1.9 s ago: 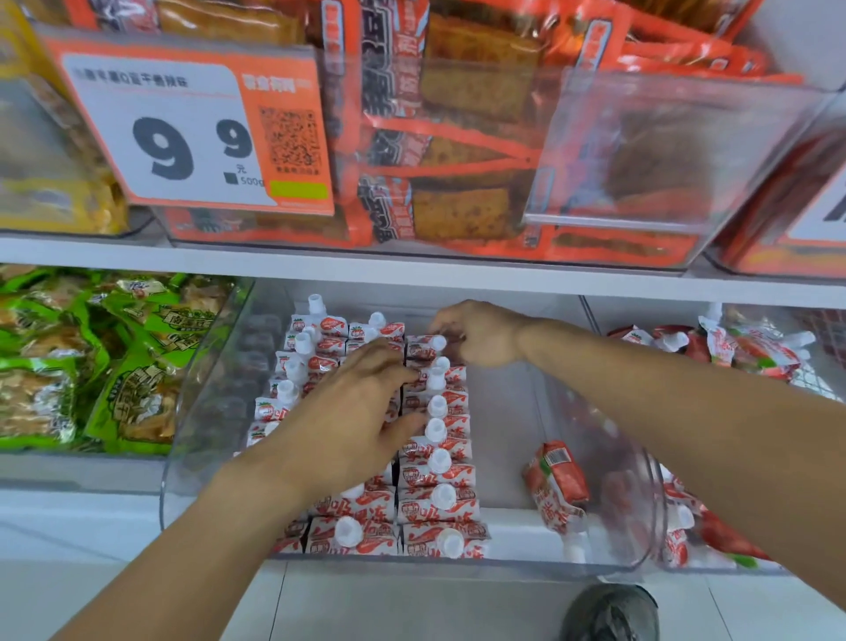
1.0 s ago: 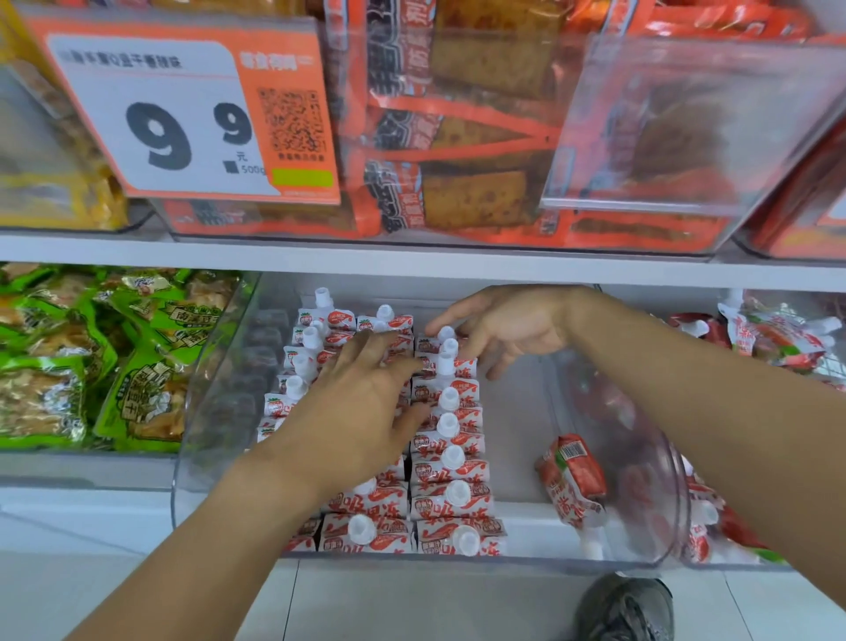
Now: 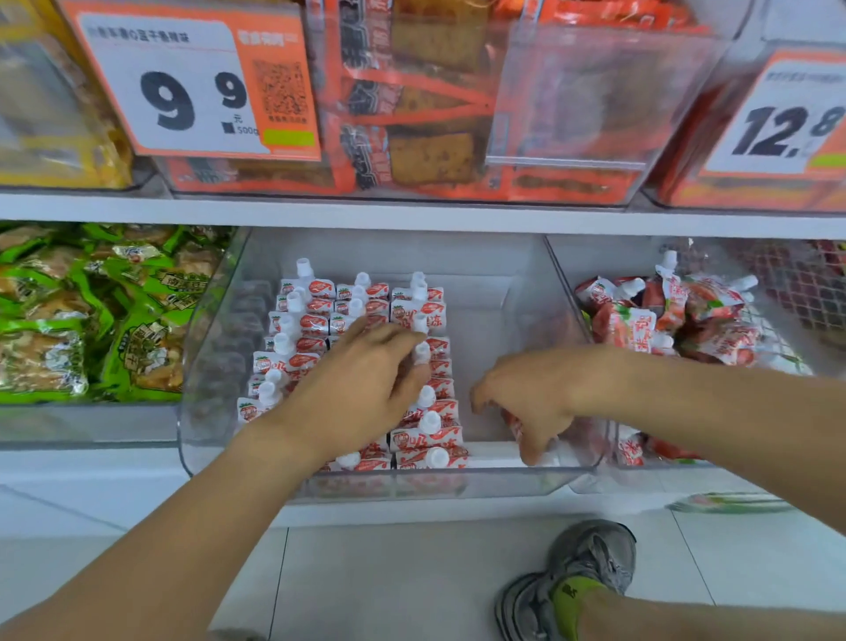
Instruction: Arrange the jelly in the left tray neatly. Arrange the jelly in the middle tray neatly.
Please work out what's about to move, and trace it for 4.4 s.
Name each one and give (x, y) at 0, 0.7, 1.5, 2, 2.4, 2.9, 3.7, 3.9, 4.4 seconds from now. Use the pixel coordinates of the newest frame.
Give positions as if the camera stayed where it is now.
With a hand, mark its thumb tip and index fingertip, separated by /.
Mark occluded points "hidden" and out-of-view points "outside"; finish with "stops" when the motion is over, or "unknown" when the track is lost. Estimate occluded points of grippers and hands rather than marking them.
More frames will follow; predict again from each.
red and white jelly pouch: (518, 426) (448, 374) (461, 270) (437, 282) (412, 290) stops
red and white jelly pouch: hidden hidden hidden hidden hidden hidden hidden (675, 459) (627, 441)
left hand: (429, 360)/(427, 334) (483, 366)/(476, 314) (438, 305)/(430, 259) (435, 321)/(439, 293) (395, 365)/(382, 309) (399, 364)/(387, 326) (424, 399)/(413, 358) (643, 393)/(641, 372) (642, 445)/(643, 431)
right hand: (526, 464)/(479, 408) (483, 323)/(448, 355) (474, 282)/(472, 262) (452, 294)/(440, 276) (431, 279)/(417, 291) (417, 301)/(407, 295) (561, 364)/(538, 355) (684, 389)/(676, 381) (701, 441)/(680, 392)

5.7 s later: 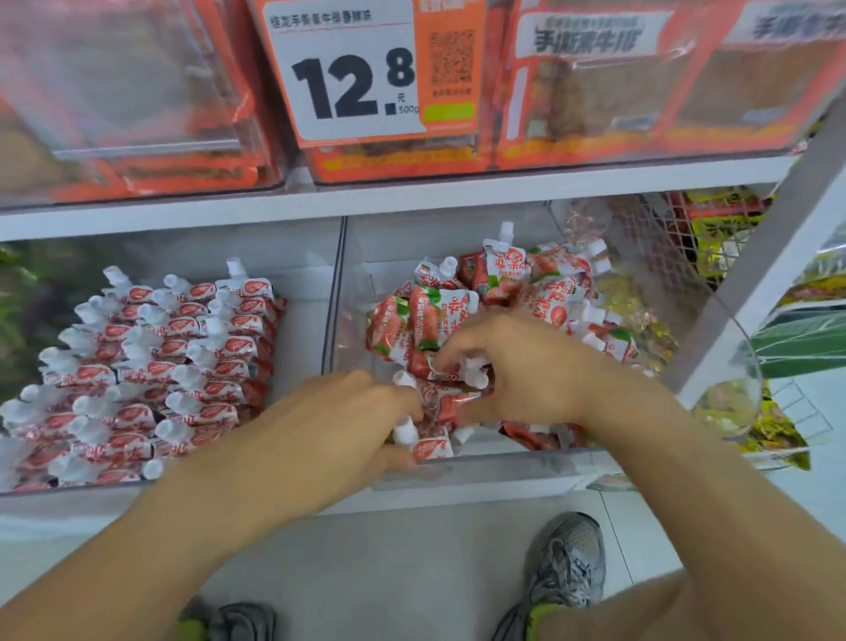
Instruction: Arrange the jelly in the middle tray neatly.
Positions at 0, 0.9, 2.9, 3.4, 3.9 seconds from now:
red and white jelly pouch: (427, 445) (435, 441) (440, 434) (408, 419) (366, 399)
red and white jelly pouch: hidden hidden (505, 386) (429, 437) (404, 447)
left hand: (438, 443)/(433, 398) (430, 417)/(442, 406) (442, 444)/(423, 416) unknown
right hand: (448, 421)/(432, 366) (548, 271)/(582, 223) (508, 390)/(508, 359) (453, 441)/(435, 424) (419, 454)/(409, 390)

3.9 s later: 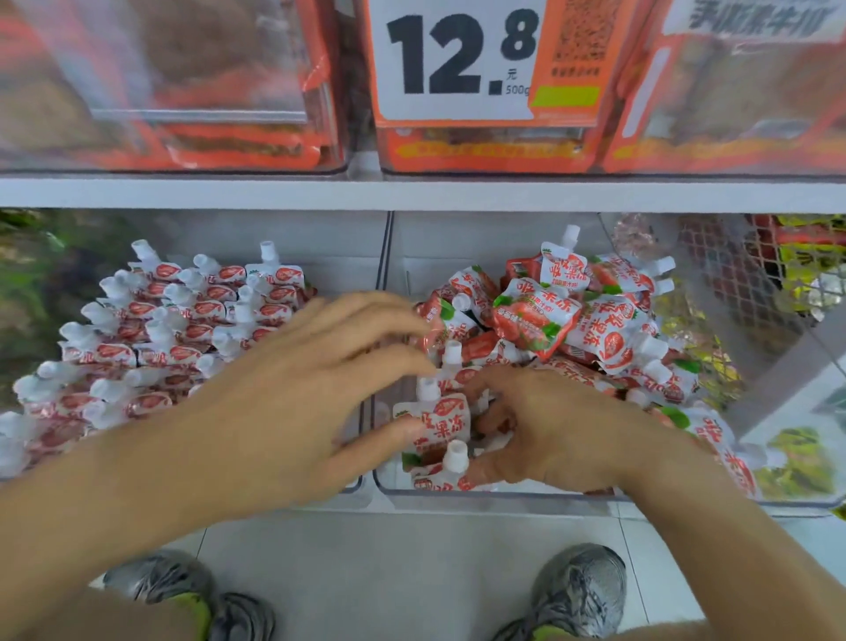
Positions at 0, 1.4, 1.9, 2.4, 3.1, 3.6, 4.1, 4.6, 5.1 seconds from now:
red and white jelly pouch: hidden (450, 391) (438, 402) (423, 422) (431, 416) stops
red and white jelly pouch: hidden hidden hidden (515, 338) (471, 366) (463, 371) (471, 357) (458, 345) (420, 376)
left hand: (422, 433)/(423, 364) (459, 488)/(435, 429) (464, 490)/(434, 401) (471, 521)/(408, 334) (418, 384)/(402, 330) (444, 377)/(454, 337) (462, 372)/(461, 316) (425, 421)/(415, 326) (400, 389)/(402, 358)
right hand: (460, 482)/(450, 407) (504, 387)/(488, 355) (449, 406)/(447, 381) (429, 409)/(445, 421) (476, 379)/(462, 338) (555, 336)/(547, 285) (472, 376)/(481, 313) (469, 335)/(469, 323) (487, 289)/(471, 295)

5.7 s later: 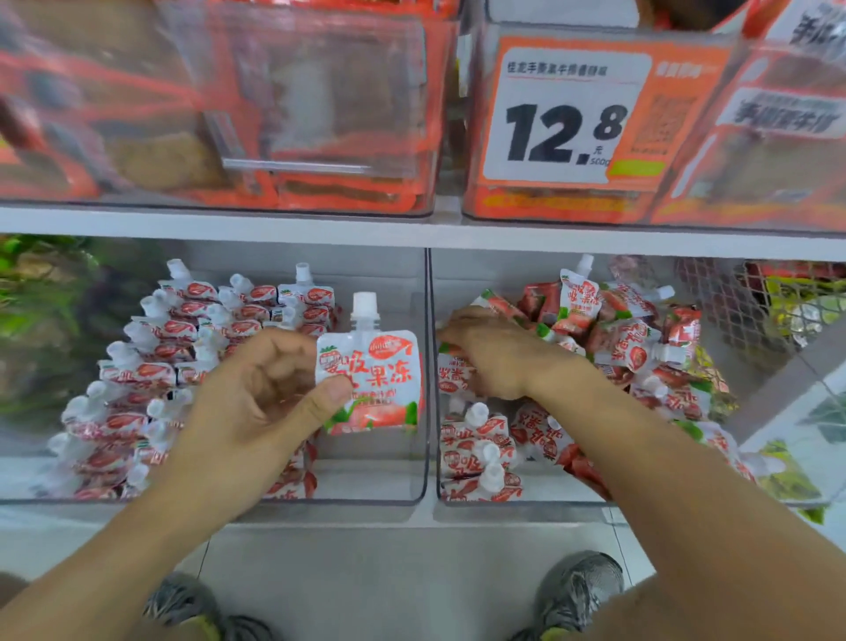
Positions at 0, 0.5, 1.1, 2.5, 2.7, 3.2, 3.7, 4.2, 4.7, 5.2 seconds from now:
red and white jelly pouch: (368, 381) (364, 373) (371, 370) (373, 361) (373, 348) (466, 360) (466, 387) (471, 378) (461, 377) (463, 381)
red and white jelly pouch: (456, 370) (474, 346) (465, 359) (460, 409) (469, 405) stops
left hand: (356, 380)/(333, 361) (345, 381)/(335, 359) (348, 373)/(338, 352) (350, 367)/(336, 352) (364, 354)/(332, 342) (460, 382)/(436, 327) (470, 425)/(435, 332) (465, 428)/(428, 328) (464, 427)/(429, 329) (472, 470)/(428, 329)
right hand: (472, 388)/(431, 332) (493, 355)/(466, 322) (452, 386)/(473, 352) (484, 398)/(432, 388) (484, 405)/(441, 389) (470, 387)/(451, 350) (465, 378)/(447, 355) (466, 372)/(471, 370) (491, 379)/(440, 358) (491, 389)/(449, 377)

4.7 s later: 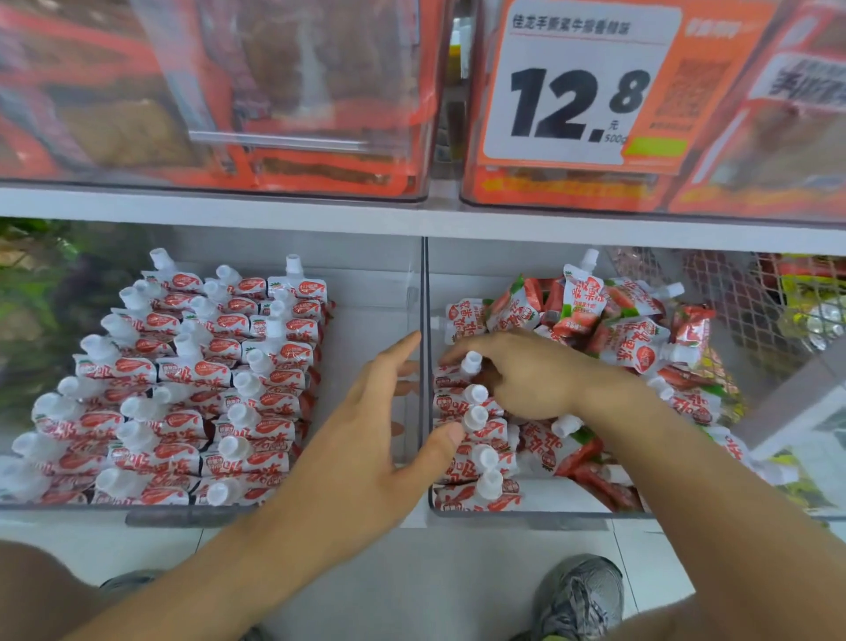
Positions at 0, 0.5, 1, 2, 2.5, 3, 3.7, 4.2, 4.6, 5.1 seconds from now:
red and white jelly pouch: (516, 307) (516, 307) (518, 311) (462, 357) stops
red and white jelly pouch: (465, 320) (465, 320) (465, 320) (465, 314) (467, 320) (479, 317) (458, 334) stops
red and white jelly pouch: hidden hidden hidden hidden hidden hidden hidden (534, 370) (563, 369) (683, 399)
left hand: (460, 432)/(424, 326) (469, 479)/(423, 325) (470, 469)/(425, 325) (475, 464)/(419, 323) unknown
right hand: (491, 378)/(437, 356) (490, 389)/(447, 376) (498, 330)/(523, 279) (458, 300)/(453, 330) (467, 331)/(470, 302) (483, 339)/(486, 296) (464, 338)/(442, 328) (499, 338)/(442, 310) (521, 394)/(507, 357) (602, 390)/(599, 327)

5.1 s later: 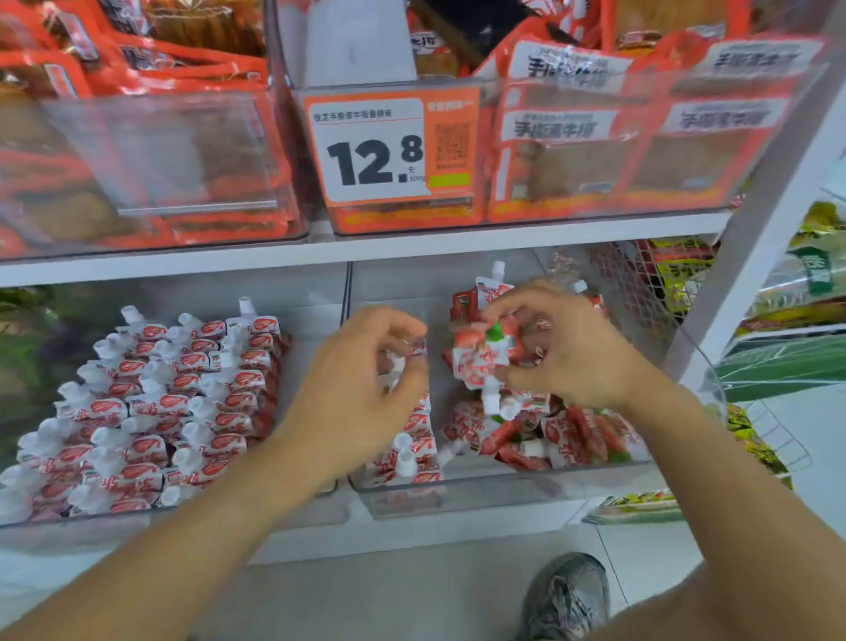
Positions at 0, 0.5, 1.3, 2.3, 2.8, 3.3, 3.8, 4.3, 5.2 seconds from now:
red and white jelly pouch: (484, 353) (574, 341) (529, 359) (517, 364) (509, 346) (458, 304) (395, 319) (377, 320) (361, 318)
red and white jelly pouch: (493, 295) (497, 296) (470, 342) (453, 343) (461, 314) (455, 280) (395, 304) (394, 304) (386, 304)
left hand: (421, 360)/(425, 333) (497, 316)/(475, 318) (518, 353)/(494, 333) (510, 338)/(496, 347) (494, 332)/(474, 295) (367, 395)/(376, 367) (359, 393)/(354, 355) (356, 388)/(348, 352) (355, 386)/(354, 342)
right hand: (495, 373)/(482, 320) (561, 339)/(559, 305) (521, 283)/(515, 363) (494, 364)/(468, 340) (489, 381)/(485, 353) (448, 324)/(469, 283) (408, 335)/(409, 287) (392, 323)/(416, 291) (398, 319)/(405, 307)

